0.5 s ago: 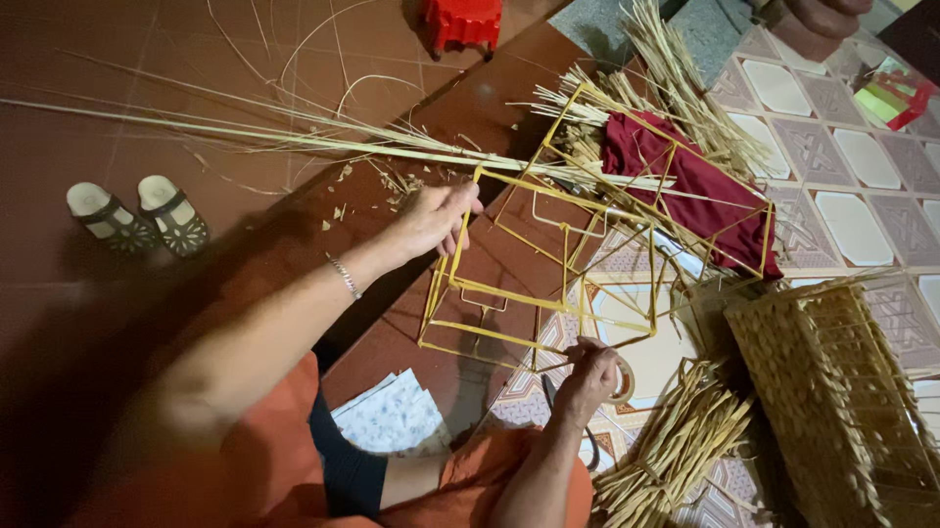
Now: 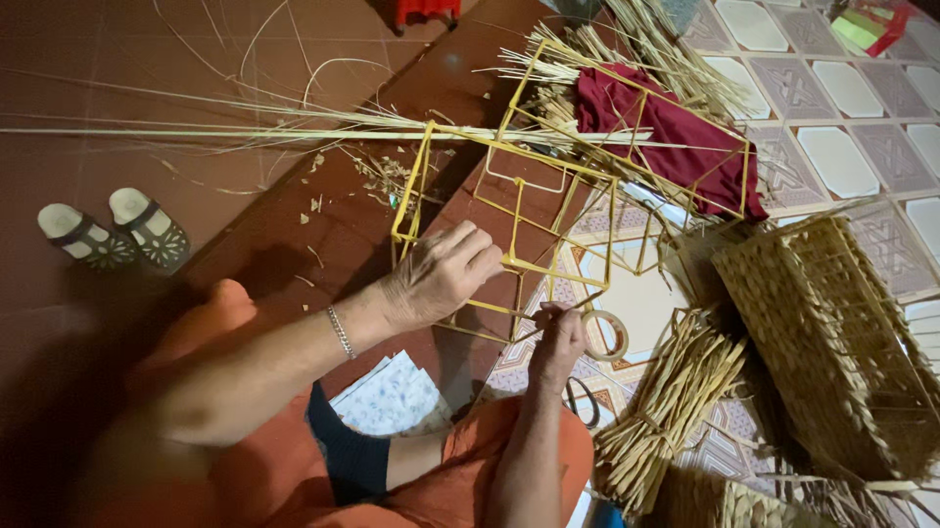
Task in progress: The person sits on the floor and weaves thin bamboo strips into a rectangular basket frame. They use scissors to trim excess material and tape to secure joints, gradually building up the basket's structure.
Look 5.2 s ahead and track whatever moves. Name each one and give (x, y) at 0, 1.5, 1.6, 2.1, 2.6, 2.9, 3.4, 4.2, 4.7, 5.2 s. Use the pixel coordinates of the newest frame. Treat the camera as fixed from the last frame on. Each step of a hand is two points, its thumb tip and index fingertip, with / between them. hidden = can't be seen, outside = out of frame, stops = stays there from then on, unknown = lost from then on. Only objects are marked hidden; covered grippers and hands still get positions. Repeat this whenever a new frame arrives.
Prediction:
yellow wire basket frame: (499, 235) (464, 219) (458, 214) (432, 193) (462, 217) (452, 231) (445, 235) (478, 234) (475, 235) (455, 235)
left hand: (491, 272)/(489, 262) (493, 238)/(481, 246) (471, 226)/(458, 233) (342, 118)/(336, 138) (343, 126)/(344, 124) (459, 211)/(465, 208) (467, 198)/(467, 206) (455, 257)/(455, 257) (448, 272)/(436, 269) (417, 282)/(416, 267)
right hand: (578, 312)/(547, 308) (544, 300)/(536, 294) (539, 296)/(541, 289) (537, 295)/(518, 278) (548, 307)/(534, 290) (541, 311)/(528, 296) (527, 321)/(512, 314) (554, 323)/(538, 322) (551, 324)/(534, 320) (524, 320)/(514, 313)

